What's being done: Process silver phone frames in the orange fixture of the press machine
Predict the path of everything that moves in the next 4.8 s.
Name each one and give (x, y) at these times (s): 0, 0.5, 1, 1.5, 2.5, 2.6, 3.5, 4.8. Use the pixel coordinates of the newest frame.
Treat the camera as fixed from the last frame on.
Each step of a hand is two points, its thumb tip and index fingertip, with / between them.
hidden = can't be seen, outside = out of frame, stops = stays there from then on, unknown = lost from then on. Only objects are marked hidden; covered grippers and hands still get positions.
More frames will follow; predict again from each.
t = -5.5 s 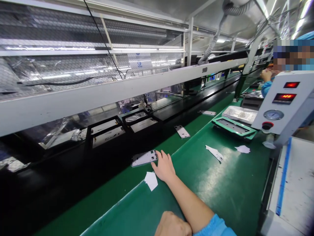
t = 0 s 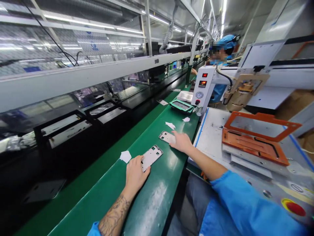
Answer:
silver phone frame: (151, 157) (155, 168) (246, 140) (245, 142) (237, 130) stops
silver phone frame: (168, 138) (169, 136) (169, 136) (169, 136) (169, 136) (169, 136) (169, 136) (133, 119)
left hand: (147, 165)/(144, 156) (142, 163)/(138, 158) (145, 160)/(139, 156) (146, 161)/(139, 156) (148, 164)/(141, 159) (147, 162)/(143, 158) (151, 165)/(149, 158) (161, 172)/(160, 171)
right hand: (171, 144)/(173, 132) (155, 182)/(156, 161) (256, 147)/(254, 135) (250, 146)/(246, 135) outside (249, 179)/(251, 173) (142, 137)/(141, 129) (137, 122)/(141, 114)

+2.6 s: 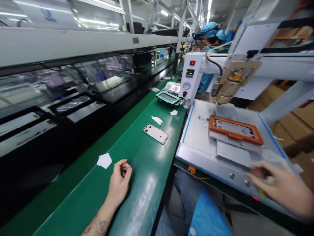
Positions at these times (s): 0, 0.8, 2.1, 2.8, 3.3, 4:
silver phone frame: (156, 133) (156, 133) (114, 114) (123, 112) stops
silver phone frame: hidden (11, 169) (11, 169) (11, 169) (11, 169) (103, 139)
left hand: (129, 166)/(125, 161) (134, 168)/(132, 160) (146, 174)/(145, 172) (138, 168)/(136, 173) (135, 166)/(131, 172) (134, 162)/(131, 171)
right hand: (232, 172)/(234, 166) (124, 136)/(123, 127) (119, 118)/(123, 108) (116, 141)/(115, 136) (97, 150)/(97, 136) (116, 145)/(118, 129)

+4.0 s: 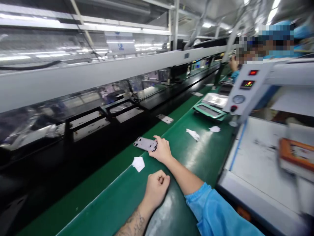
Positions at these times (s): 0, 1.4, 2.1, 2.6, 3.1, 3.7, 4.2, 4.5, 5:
silver phone frame: (303, 154) (303, 154) (303, 154) (303, 154) (303, 154) outside (224, 165) (189, 158) (173, 151)
silver phone frame: (146, 144) hidden hidden (168, 170) (168, 170) (170, 170) (174, 176) (174, 191) (182, 214)
orange hinged fixture lid: (301, 155) (301, 155) (301, 155) (301, 155) outside outside stops
right hand: (150, 151)/(153, 136) outside outside outside outside outside unknown

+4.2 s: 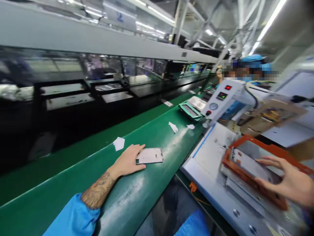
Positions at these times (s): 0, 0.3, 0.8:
silver phone frame: (190, 153) (165, 144) (154, 136)
silver phone frame: (150, 156) (147, 167) (150, 183)
left hand: (144, 164)/(144, 145) (137, 182)/(141, 158) (124, 169)/(124, 155)

